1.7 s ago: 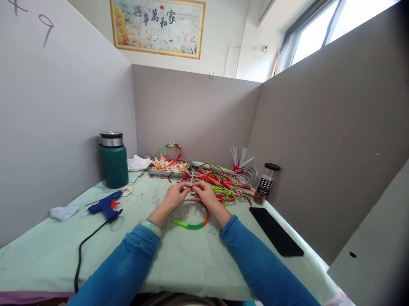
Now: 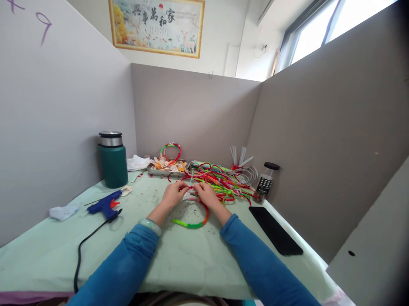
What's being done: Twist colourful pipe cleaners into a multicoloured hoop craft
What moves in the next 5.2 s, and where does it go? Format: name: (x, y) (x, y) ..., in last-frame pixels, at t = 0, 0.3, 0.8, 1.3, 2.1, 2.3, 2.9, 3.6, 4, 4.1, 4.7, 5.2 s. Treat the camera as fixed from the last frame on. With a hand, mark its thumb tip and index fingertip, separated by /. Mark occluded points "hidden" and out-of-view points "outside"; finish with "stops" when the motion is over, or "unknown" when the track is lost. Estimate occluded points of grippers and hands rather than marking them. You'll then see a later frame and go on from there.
red pipe cleaner: (190, 187) (190, 188) (156, 206) (191, 188) (190, 189) (190, 190) (173, 207) (190, 191) (191, 191) (191, 191) (194, 186) (199, 186)
left hand: (188, 188)/(189, 190) (188, 189)/(190, 190) (187, 189)/(188, 191) (192, 190)/(190, 192) (190, 190)/(189, 194) (191, 191)/(188, 195) (192, 192)/(185, 197) (195, 191)/(189, 195) (193, 188)/(191, 194) (193, 188)/(191, 194) (194, 190)/(191, 197) (195, 192)/(194, 199)
right hand: (194, 185)/(194, 191) (192, 186)/(193, 191) (191, 191)/(193, 194) (194, 187)/(192, 188) (192, 190)/(193, 189) (194, 189)/(192, 191) (194, 188)/(194, 189) (193, 187)/(195, 188) (191, 186)/(194, 190) (191, 186)/(195, 190) (198, 181)/(200, 186) (205, 177)/(208, 184)

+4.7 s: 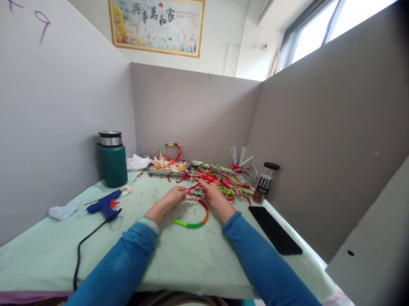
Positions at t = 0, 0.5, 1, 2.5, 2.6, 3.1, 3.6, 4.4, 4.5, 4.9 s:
multicoloured pipe-cleaner hoop: (204, 222) (204, 222) (204, 222) (204, 222) (204, 222) (204, 222) (202, 223) (198, 227) stops
red pipe cleaner: (194, 186) (198, 186) (191, 189) (208, 171) (204, 176) (204, 174) (208, 172) stops
left hand: (194, 190)/(191, 196) (195, 192)/(194, 199) (189, 186)/(191, 194) (194, 190)/(191, 194) (193, 191)/(191, 195) (192, 193)/(188, 197) (184, 199)/(185, 200) (192, 196)/(192, 197) stops
right hand: (198, 181)/(200, 186) (205, 177)/(208, 184) (194, 183)/(197, 189) (191, 186)/(196, 191) (193, 184)/(196, 190) (191, 186)/(194, 192) (194, 187)/(197, 193) stops

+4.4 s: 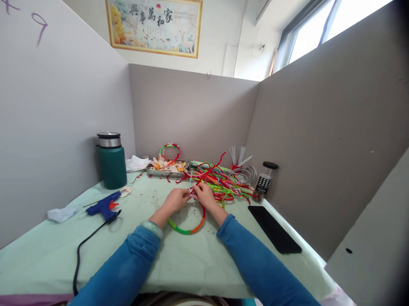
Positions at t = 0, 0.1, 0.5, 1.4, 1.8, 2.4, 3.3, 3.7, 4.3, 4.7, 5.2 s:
red pipe cleaner: (208, 171) (208, 171) (207, 170) (198, 165) (193, 167) (198, 176) (199, 174) (198, 174) (196, 178) (191, 191) (189, 193)
right hand: (194, 185)/(196, 192) (195, 185)/(197, 192) (193, 186)/(197, 193) (191, 190)/(195, 196) (191, 191)/(195, 196) (193, 189)/(197, 193) (191, 193)/(192, 193) stops

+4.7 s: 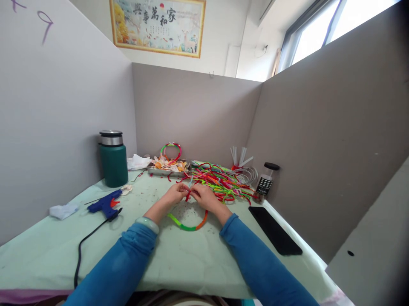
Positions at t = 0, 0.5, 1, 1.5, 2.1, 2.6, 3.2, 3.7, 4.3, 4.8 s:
red pipe cleaner: (190, 190) (189, 192) (190, 192) (187, 194) (187, 193) (184, 188) (181, 187) (180, 195) stops
left hand: (191, 193)/(189, 191) (190, 196)/(189, 192) (188, 194)/(189, 195) (189, 191)/(187, 197) (191, 188)/(186, 197) (186, 179)/(186, 198) (181, 175)/(182, 190) (191, 193)/(185, 199) (191, 190)/(186, 197) unknown
right hand: (191, 193)/(191, 195) (192, 194)/(191, 193) (192, 193)/(192, 193) (191, 193)/(191, 194) (192, 194)/(191, 195) (191, 195)/(191, 195) (192, 195)/(192, 196) (189, 196)/(190, 197) (206, 183)/(202, 180) (193, 187)/(192, 190)

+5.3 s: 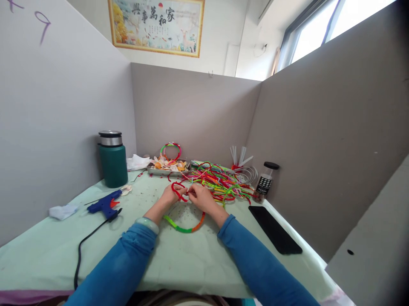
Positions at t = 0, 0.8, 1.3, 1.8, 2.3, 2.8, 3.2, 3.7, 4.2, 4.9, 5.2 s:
red pipe cleaner: (175, 190) (185, 192) (189, 189) (189, 192) (186, 197) (186, 198) (186, 199) (184, 195) (183, 194) (184, 190) (184, 184)
left hand: (189, 188)/(184, 197) (188, 191)/(191, 190) (186, 192)/(190, 190) (187, 194)/(190, 195) (190, 193)/(189, 196) (185, 195)/(187, 194) (186, 196)/(188, 195) (188, 193)/(185, 199) (190, 186)/(185, 199) (189, 186)/(184, 192) (187, 180)/(189, 188)

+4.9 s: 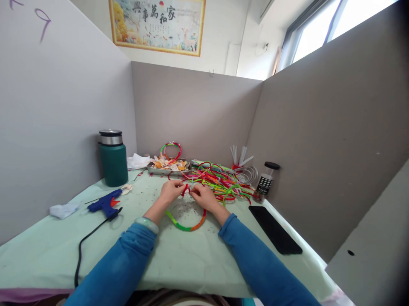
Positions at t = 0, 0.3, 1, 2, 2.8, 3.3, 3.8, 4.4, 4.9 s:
red pipe cleaner: (185, 190) (184, 183) (175, 180) (184, 199) (186, 199) (186, 198) (184, 196) (186, 192) (183, 187)
left hand: (190, 185)/(184, 191) (188, 179)/(189, 187) (186, 195)/(191, 193) (192, 193)/(187, 199) (190, 198)/(188, 199) (187, 195)/(188, 196) (190, 193)/(185, 201) (185, 187)/(181, 196) (191, 189)/(188, 183)

